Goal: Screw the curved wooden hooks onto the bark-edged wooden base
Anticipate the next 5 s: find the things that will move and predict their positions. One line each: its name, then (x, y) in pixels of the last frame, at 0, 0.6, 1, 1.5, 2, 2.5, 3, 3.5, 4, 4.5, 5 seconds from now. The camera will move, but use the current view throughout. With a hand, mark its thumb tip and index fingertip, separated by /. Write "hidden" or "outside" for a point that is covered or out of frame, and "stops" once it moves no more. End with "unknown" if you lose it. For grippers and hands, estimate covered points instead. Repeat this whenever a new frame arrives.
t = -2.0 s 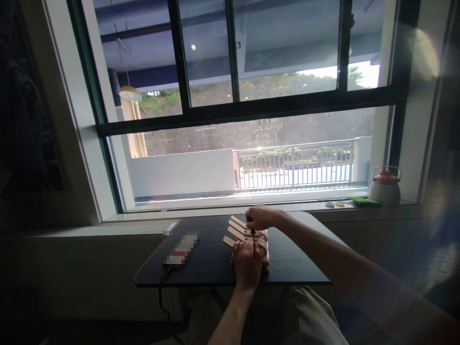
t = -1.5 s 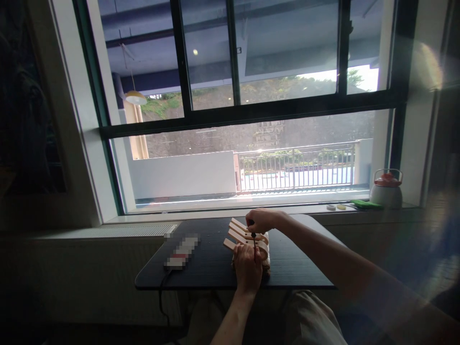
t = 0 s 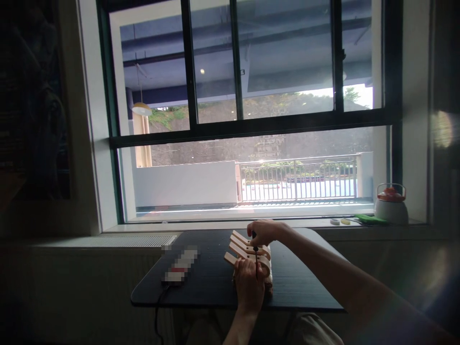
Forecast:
left hand: (256, 264)/(259, 268) (256, 276)/(255, 264) (257, 275)/(256, 265) (259, 255)/(261, 263) (265, 254)/(266, 260) (265, 255)/(265, 261) (266, 255)/(266, 263) stops
right hand: (253, 246)/(251, 240) (250, 242)/(248, 239) (250, 238)/(253, 236) (247, 240)/(250, 235) (249, 233)/(251, 236) (247, 236)/(254, 237) (247, 234)/(253, 235) (251, 235)/(253, 236) (247, 237)/(251, 236) stops

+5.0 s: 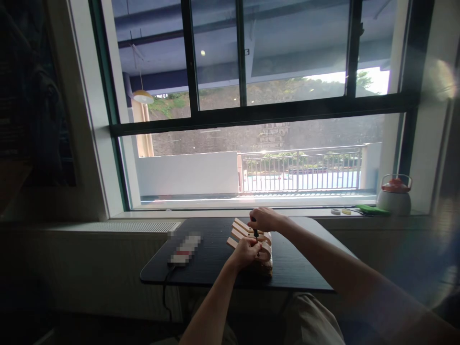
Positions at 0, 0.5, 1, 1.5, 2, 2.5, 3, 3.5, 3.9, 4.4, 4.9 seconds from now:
left hand: (266, 245)/(265, 251) (264, 246)/(263, 254) (261, 244)/(263, 252) (257, 252)/(259, 254) stops

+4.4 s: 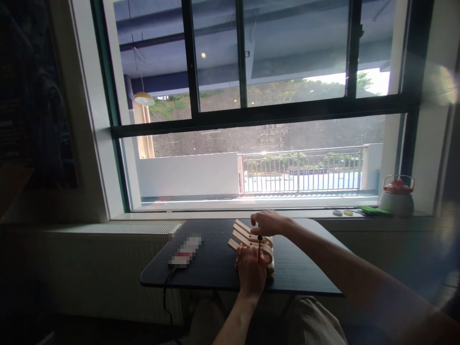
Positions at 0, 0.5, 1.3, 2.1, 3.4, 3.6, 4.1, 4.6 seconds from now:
left hand: (258, 253)/(261, 254) (259, 254)/(261, 253) (258, 253)/(261, 253) (258, 254)/(261, 253) (257, 250)/(261, 251) (258, 250)/(262, 255) (258, 248)/(262, 251) (259, 235)/(255, 228)

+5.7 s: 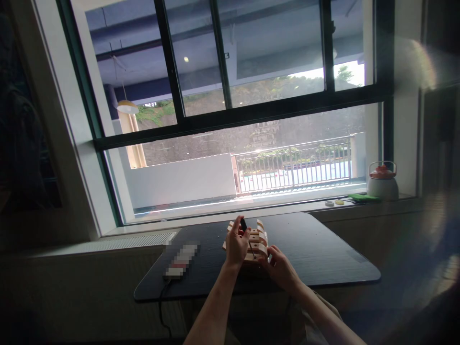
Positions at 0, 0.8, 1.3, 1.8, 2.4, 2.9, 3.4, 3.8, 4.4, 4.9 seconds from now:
black-handled screwdriver: (246, 233) (254, 233) stops
left hand: (249, 228)/(244, 217) (253, 216)/(253, 214) (254, 219)/(251, 216) (256, 221)/(253, 215) (251, 218)/(253, 217) (251, 218)/(254, 215) (253, 219)/(255, 216) stops
right hand: (261, 258)/(264, 259) (262, 257)/(264, 258) (262, 257)/(264, 258) (262, 258)/(263, 259) (262, 257)/(263, 258) (261, 257)/(264, 259) (262, 258)/(263, 256) (257, 259)/(257, 243) unknown

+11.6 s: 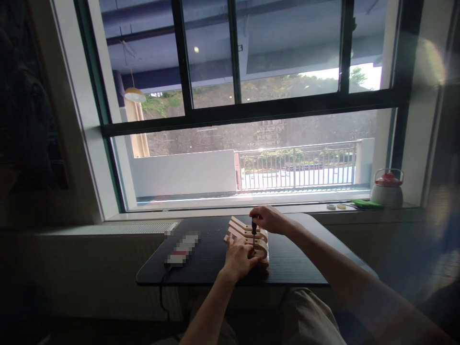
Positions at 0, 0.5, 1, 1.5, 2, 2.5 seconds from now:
right hand: (253, 220)/(249, 219) (246, 229)/(241, 226) (252, 226)/(250, 219) (247, 227)/(250, 223) (250, 225)/(250, 225) (251, 224)/(250, 222)

